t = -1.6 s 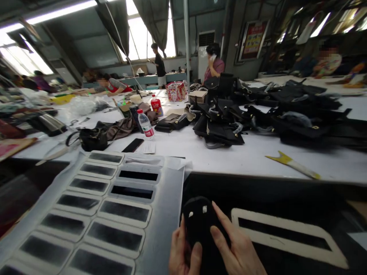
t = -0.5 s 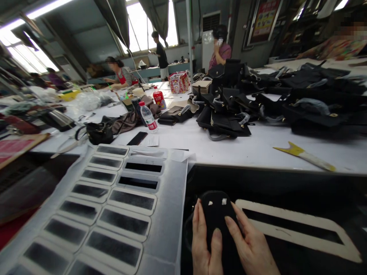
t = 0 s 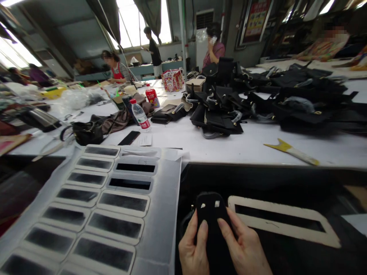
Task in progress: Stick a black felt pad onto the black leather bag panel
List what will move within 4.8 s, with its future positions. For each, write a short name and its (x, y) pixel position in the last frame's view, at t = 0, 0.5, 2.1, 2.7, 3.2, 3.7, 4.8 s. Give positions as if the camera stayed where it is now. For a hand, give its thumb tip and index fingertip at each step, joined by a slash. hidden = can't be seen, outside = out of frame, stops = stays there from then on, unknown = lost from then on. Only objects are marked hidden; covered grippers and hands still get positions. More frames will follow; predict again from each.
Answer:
black leather bag with studded base: (212, 238) (215, 237) (225, 241) (226, 249) (221, 246) (226, 265) (223, 271)
left hand: (203, 220)/(199, 208) (201, 215)/(201, 211) (213, 223)/(205, 198) (223, 235)/(218, 194) (242, 263)/(220, 204) (228, 241)/(212, 200) (209, 232)/(209, 220)
right hand: (220, 219)/(216, 205) (223, 218)/(217, 203) (235, 228)/(241, 212) (229, 209)/(226, 195) (228, 223)/(223, 222) (215, 205)/(214, 210) (214, 227)/(206, 208)

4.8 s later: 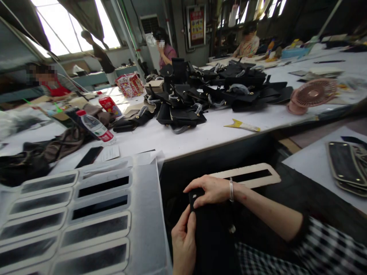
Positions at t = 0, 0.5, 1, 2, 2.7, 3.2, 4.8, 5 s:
black leather bag with studded base: (211, 241) (193, 263) outside outside (209, 236) (201, 242) (206, 242) (206, 238)
right hand: (196, 207)/(186, 194) (191, 207)/(191, 198) (226, 266)/(218, 256) outside (232, 266)/(226, 238) outside/(221, 252) unknown

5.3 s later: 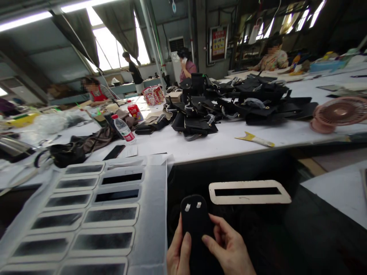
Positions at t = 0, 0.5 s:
right hand: (206, 234)/(204, 218) (201, 223)/(204, 215)

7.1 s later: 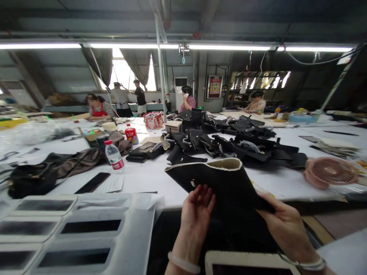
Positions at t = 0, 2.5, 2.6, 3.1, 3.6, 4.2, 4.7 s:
open-bottomed black bag with beige lining: (224, 202) outside outside outside outside outside outside
right hand: (252, 204)/(246, 194) outside unknown

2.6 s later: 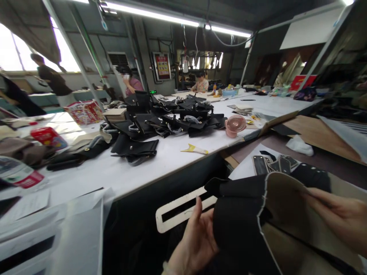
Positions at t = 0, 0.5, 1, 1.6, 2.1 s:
open-bottomed black bag with beige lining: (267, 225) (216, 196) (224, 202) (217, 204) (214, 206)
left hand: (205, 197)/(229, 208) (192, 182)/(197, 186) (198, 193)/(202, 193) (190, 194)/(193, 194) (189, 198)/(189, 196)
right hand: (304, 199)/(295, 194) (227, 163)/(222, 164) (221, 162)/(216, 165) (218, 172)/(213, 171) (219, 201)/(220, 204)

